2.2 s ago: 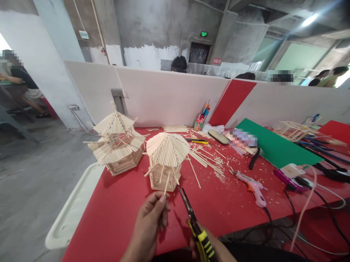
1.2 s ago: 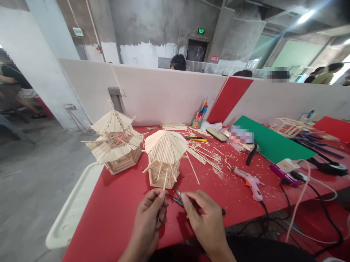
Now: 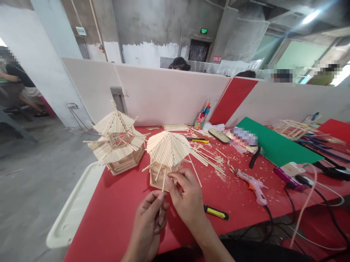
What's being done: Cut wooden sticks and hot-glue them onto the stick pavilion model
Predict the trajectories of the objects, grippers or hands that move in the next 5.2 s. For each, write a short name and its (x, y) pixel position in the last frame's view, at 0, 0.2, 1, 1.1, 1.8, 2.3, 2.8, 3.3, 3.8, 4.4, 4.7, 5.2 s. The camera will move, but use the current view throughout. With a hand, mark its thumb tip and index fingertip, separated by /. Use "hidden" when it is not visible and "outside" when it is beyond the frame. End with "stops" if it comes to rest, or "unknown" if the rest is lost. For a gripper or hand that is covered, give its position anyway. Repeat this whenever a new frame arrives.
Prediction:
thin wooden stick: (164, 183) (162, 186) (165, 177) (164, 177) (166, 177) (166, 177) (167, 178) (167, 178) (165, 178) (156, 176) stops
left hand: (165, 194)/(164, 200) (163, 200)/(162, 206) (169, 185)/(166, 186) (169, 185)/(166, 186) (170, 183)/(166, 186) (171, 184)/(167, 188) (172, 184)/(169, 189) (171, 184)/(168, 190) (170, 187)/(167, 192) (155, 186)/(153, 191) (154, 184)/(152, 190) (155, 182)/(152, 188)
right hand: (169, 180)/(167, 177) (172, 183)/(165, 179) (179, 175)/(177, 171) (180, 175)/(178, 169) (181, 180)/(166, 167) (179, 181)/(165, 168) (177, 181)/(165, 169) (177, 181)/(164, 168) (182, 181)/(167, 165) (190, 174)/(179, 162) (193, 174)/(181, 162) (194, 174)/(182, 162)

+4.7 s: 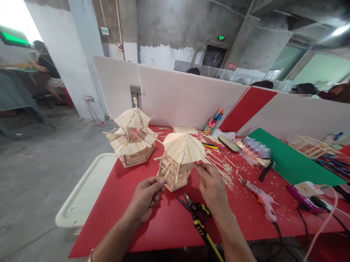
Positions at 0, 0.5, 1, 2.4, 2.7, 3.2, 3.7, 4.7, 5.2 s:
yellow and black cutting pliers: (198, 217) (198, 217) (198, 217) (198, 217) (198, 217) (198, 217) (198, 217) (205, 218) (226, 229)
thin wooden stick: (168, 172) (168, 171) (168, 169) (167, 169) (167, 169) (167, 169) (167, 169) (196, 194) (212, 191)
left hand: (166, 179)/(164, 185) (167, 177)/(164, 183) (166, 175)/(162, 183) (164, 174)/(160, 183) (164, 174)/(160, 183) (165, 175)/(161, 183) (164, 175)/(161, 182) (195, 202)/(190, 211) (212, 200)/(206, 206)
right hand: (204, 177)/(193, 163) (204, 177)/(193, 163) (204, 177)/(193, 162) (203, 176)/(193, 163) (203, 176)/(192, 163) (203, 176)/(193, 163) (203, 175)/(192, 164) (227, 249)/(219, 210) outside/(228, 223)

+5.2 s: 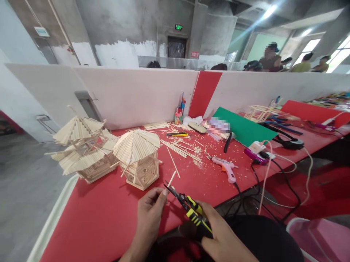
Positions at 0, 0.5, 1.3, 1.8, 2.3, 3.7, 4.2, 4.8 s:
yellow and black cutting pliers: (191, 210) (190, 207) (194, 208) (196, 208) (203, 205) (176, 186) stops
pink hot glue gun: (225, 166) (225, 166) (225, 166) (225, 166) (225, 166) (197, 171) (166, 171) (165, 173)
thin wooden stick: (171, 181) (175, 181) (172, 182) (176, 178) (168, 181) (135, 177) stops
left hand: (168, 190)/(168, 197) (172, 191)/(173, 196) (171, 191)/(169, 201) (174, 182)/(175, 184) (168, 182)/(167, 183) (136, 178)/(139, 186) (134, 178)/(137, 182) (136, 178)/(138, 183)
right hand: (209, 239)/(193, 204) (206, 234)/(188, 203) (211, 237)/(192, 201) (219, 250)/(191, 226) (219, 235)/(199, 222) (195, 187)/(197, 184) (163, 174)/(167, 173) (161, 176)/(166, 173)

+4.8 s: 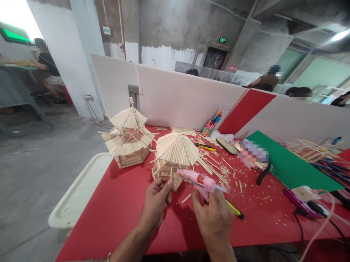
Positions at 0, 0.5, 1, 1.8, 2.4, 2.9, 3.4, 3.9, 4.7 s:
right hand: (199, 186)/(205, 184) (200, 187)/(205, 187) (198, 182)/(201, 185) (196, 184)/(201, 186) (198, 189)/(201, 193) (198, 190)/(201, 192) (201, 188)/(203, 192) (199, 186)/(202, 188) (198, 185)/(201, 187)

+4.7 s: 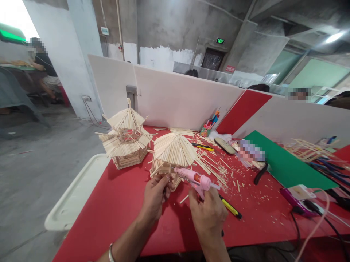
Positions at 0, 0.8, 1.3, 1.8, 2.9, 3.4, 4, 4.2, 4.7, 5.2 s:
pink hot glue gun: (196, 180) (195, 180) (196, 180) (196, 180) (196, 181) (197, 181) (241, 194) (255, 197) (249, 197) (250, 200)
left hand: (171, 174)/(169, 180) (170, 174)/(170, 180) (169, 173)/(170, 181) (170, 174)/(170, 181) (169, 175)/(170, 182) (168, 175)/(171, 182) (167, 187)/(171, 192) (171, 190)/(173, 195) (172, 196)/(171, 198) (177, 198)/(175, 200)
right hand: (196, 185)/(199, 188) (196, 185)/(199, 185) (195, 185)/(199, 185) (195, 185)/(199, 185) (195, 186)/(199, 186) (195, 186)/(200, 186) (234, 204)/(237, 206) (248, 207)/(251, 206) (251, 205)/(254, 209) (255, 207)/(257, 208)

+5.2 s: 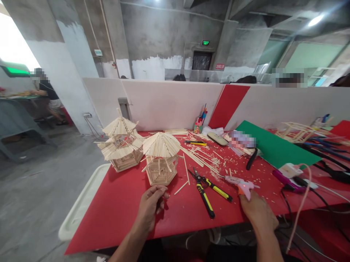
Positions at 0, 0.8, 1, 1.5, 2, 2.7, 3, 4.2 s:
yellow and black cutting pliers: (205, 187) (205, 187) (205, 187) (195, 176) (189, 175) stops
pink hot glue gun: (241, 185) (222, 181) (226, 180) (207, 181) (232, 188) (231, 186) (227, 186) (196, 185)
short wooden stick piece: (181, 188) (181, 188) (185, 184) (173, 187) (162, 179) (148, 176) (149, 176) (155, 175)
left hand: (166, 187)/(166, 190) (175, 192)/(178, 194) (177, 189)/(179, 191) (169, 193)/(172, 193) (165, 189)/(165, 195) (149, 184)/(151, 189) (150, 185)/(151, 190) (155, 185)/(157, 192)
right hand: (244, 190)/(249, 192) (225, 191)/(230, 185) (228, 191)/(232, 186) (214, 192)/(215, 186) (233, 196)/(238, 196) (235, 196)/(241, 193) (232, 196)/(239, 192) (189, 199)/(193, 191)

